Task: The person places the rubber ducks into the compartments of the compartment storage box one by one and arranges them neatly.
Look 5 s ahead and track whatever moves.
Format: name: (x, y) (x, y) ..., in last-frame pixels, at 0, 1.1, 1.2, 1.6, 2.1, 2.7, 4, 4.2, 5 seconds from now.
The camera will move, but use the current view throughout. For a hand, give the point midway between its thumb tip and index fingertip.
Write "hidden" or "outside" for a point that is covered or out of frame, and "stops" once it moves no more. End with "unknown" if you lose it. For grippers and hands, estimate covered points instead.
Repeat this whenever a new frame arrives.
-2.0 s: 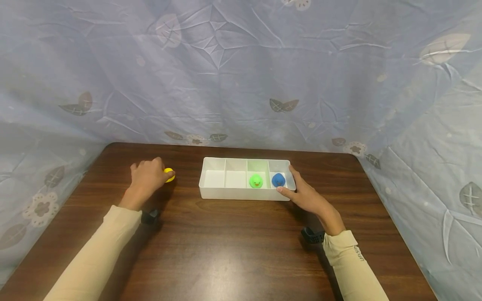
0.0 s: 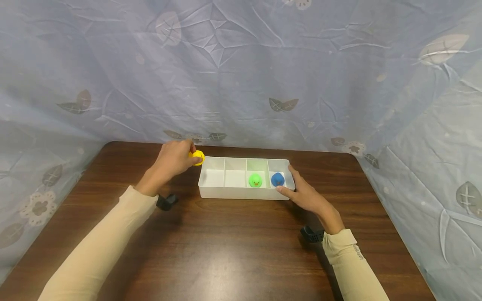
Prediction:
yellow rubber duck: (197, 157) (230, 164) (232, 165) (235, 175) stops
left hand: (197, 157) (231, 165) (232, 166) (235, 176) (237, 178) (238, 179) (227, 171) (215, 170) (179, 177)

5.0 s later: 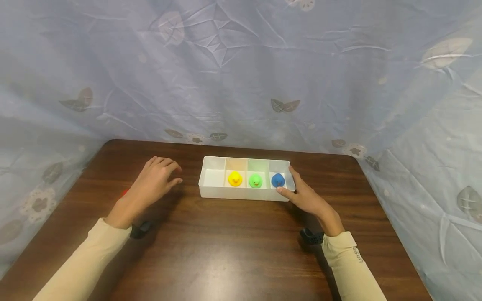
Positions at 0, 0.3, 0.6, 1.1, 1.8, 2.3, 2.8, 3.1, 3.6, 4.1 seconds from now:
red rubber duck: (127, 194) (127, 194) (127, 194) (127, 194) (131, 195) (131, 196) (132, 194) (137, 190) (150, 181) (167, 173)
left hand: (180, 177) (167, 178) (152, 180) (138, 190) (132, 195) (130, 195) (131, 192) (136, 188) (149, 181) (167, 173)

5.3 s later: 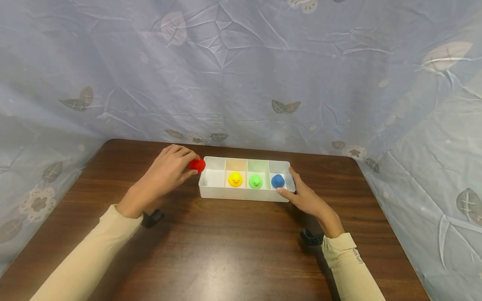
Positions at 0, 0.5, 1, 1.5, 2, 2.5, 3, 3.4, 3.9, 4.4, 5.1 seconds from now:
red rubber duck: (197, 166) (206, 167) (210, 169) (213, 171) (214, 173) (215, 174) (211, 184) (209, 183) (212, 180) stops
left hand: (198, 167) (206, 167) (210, 169) (212, 170) (214, 173) (214, 174) (215, 174) (209, 182) (214, 176) stops

